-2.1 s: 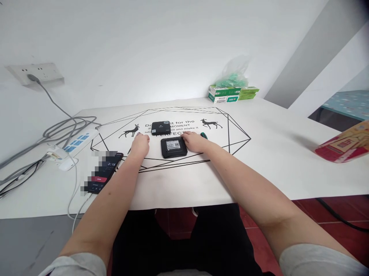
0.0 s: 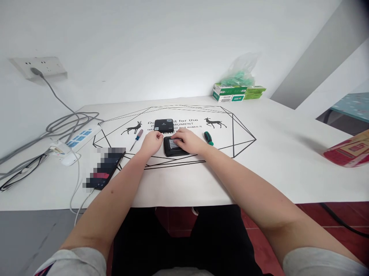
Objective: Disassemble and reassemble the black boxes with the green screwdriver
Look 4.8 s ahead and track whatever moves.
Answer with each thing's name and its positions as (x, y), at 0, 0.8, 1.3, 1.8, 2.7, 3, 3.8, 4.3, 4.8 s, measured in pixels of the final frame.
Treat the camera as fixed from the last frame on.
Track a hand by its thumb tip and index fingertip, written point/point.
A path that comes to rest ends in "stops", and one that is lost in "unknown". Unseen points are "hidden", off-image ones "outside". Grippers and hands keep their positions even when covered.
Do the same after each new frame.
green-handled screwdriver: (208, 139) (208, 139) (208, 139) (208, 139) (208, 139) (208, 139) (200, 124) (194, 118) (192, 120)
left hand: (161, 136)/(163, 139) (161, 139)/(164, 139) (161, 139)/(164, 139) (162, 139)/(164, 139) (162, 139)/(164, 140) (162, 140)/(165, 140) (172, 158)/(169, 133) (175, 159)/(172, 135) (176, 161)/(174, 136)
right hand: (175, 140)/(170, 140) (183, 136)/(180, 140) (187, 137)/(180, 140) (185, 138)/(181, 142) (185, 137)/(182, 141) (185, 137)/(182, 141) (196, 124)/(197, 115) (193, 118)/(193, 107) (189, 122)/(190, 110)

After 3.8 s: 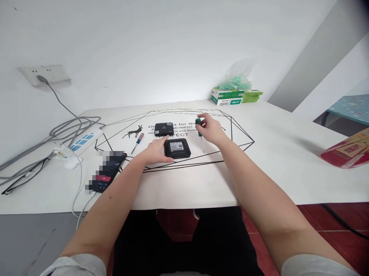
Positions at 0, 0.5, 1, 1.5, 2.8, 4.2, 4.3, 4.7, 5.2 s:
green-handled screwdriver: (199, 127) (193, 122) (191, 124) stops
right hand: (196, 127)/(196, 118) (193, 122)/(193, 111) (188, 125)/(190, 114) (192, 120)/(195, 115) (189, 123)/(191, 117) (190, 122)/(193, 117) (189, 123)/(194, 118) (191, 122)/(188, 117) (189, 123)/(193, 117)

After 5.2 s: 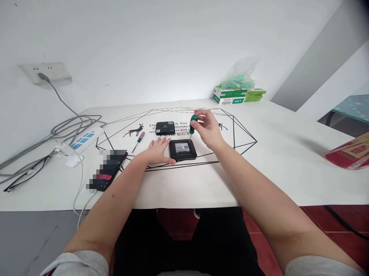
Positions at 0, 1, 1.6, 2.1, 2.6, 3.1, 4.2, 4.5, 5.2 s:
green-handled screwdriver: (193, 125) (196, 122) (180, 133) stops
right hand: (191, 122)/(195, 116) (194, 120)/(198, 114) (178, 132)/(180, 124) (177, 133)/(174, 126) (179, 134)/(179, 128) (176, 136)/(173, 127) (177, 135)/(174, 127) (179, 135)/(172, 125) (177, 135)/(177, 127)

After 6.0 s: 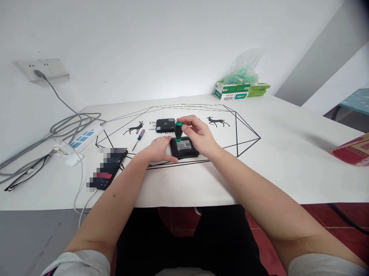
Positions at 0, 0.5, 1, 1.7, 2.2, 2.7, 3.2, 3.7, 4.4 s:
green-handled screwdriver: (179, 131) (178, 132) (178, 133) (189, 118) (179, 120) (178, 120) (176, 121) stops
left hand: (179, 161)/(174, 140) (179, 160)/(175, 142) (178, 161)/(175, 139) (178, 164)/(175, 140) (179, 165)/(175, 141) (178, 165)/(173, 139) (178, 165)/(173, 138) (178, 150)/(172, 137) (168, 135)/(169, 136)
right hand: (182, 126)/(177, 122) (176, 130)/(178, 124) (174, 132)/(173, 124) (185, 120)/(188, 108) (177, 121)/(176, 110) (175, 122)/(174, 109) (172, 122)/(171, 111) (174, 120)/(172, 114) (176, 117)/(172, 112)

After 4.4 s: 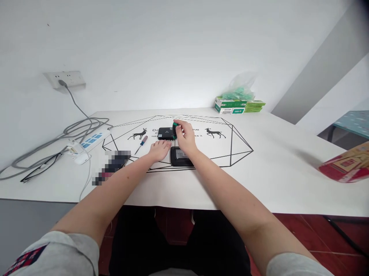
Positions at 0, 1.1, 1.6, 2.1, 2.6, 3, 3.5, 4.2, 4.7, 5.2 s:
right hand: (176, 126)/(172, 122) (176, 129)/(175, 124) (170, 131)/(171, 125) (175, 129)/(172, 122) (173, 130)/(177, 125) (173, 130)/(172, 126) (177, 129)/(172, 123) (175, 131)/(172, 123) (176, 130)/(172, 123) (172, 131)/(175, 125)

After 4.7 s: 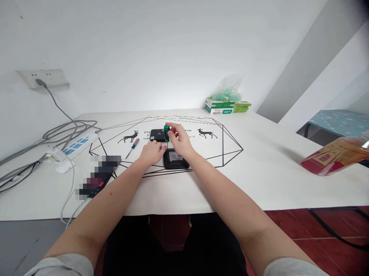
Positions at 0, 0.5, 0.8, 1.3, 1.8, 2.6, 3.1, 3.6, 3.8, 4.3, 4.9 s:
black plastic box: (176, 159) (176, 158) (176, 159) (177, 159) (166, 141) (173, 148) (176, 148) (177, 146) (178, 145) (179, 136) (177, 135)
green-handled screwdriver: (167, 133) (169, 133) (173, 130) (186, 138) (195, 143) hidden hidden hidden hidden hidden hidden
left hand: (165, 146)/(161, 152) (165, 146)/(165, 150) (167, 151)/(170, 148) (179, 171)/(181, 149) (170, 146)/(161, 128) (177, 161)/(167, 135) (170, 156)/(174, 144) (168, 154)/(169, 147) (165, 151)/(165, 148) (156, 146)/(154, 142) (158, 147)/(153, 138)
right hand: (169, 132)/(165, 125) (165, 134)/(167, 127) (170, 129)/(174, 123) (189, 143)/(190, 139) (171, 133)/(166, 133) (177, 163)/(169, 134) (182, 158)/(172, 138) (182, 155)/(174, 137) (182, 154)/(176, 137) (185, 142)/(183, 136) (186, 140)/(183, 141)

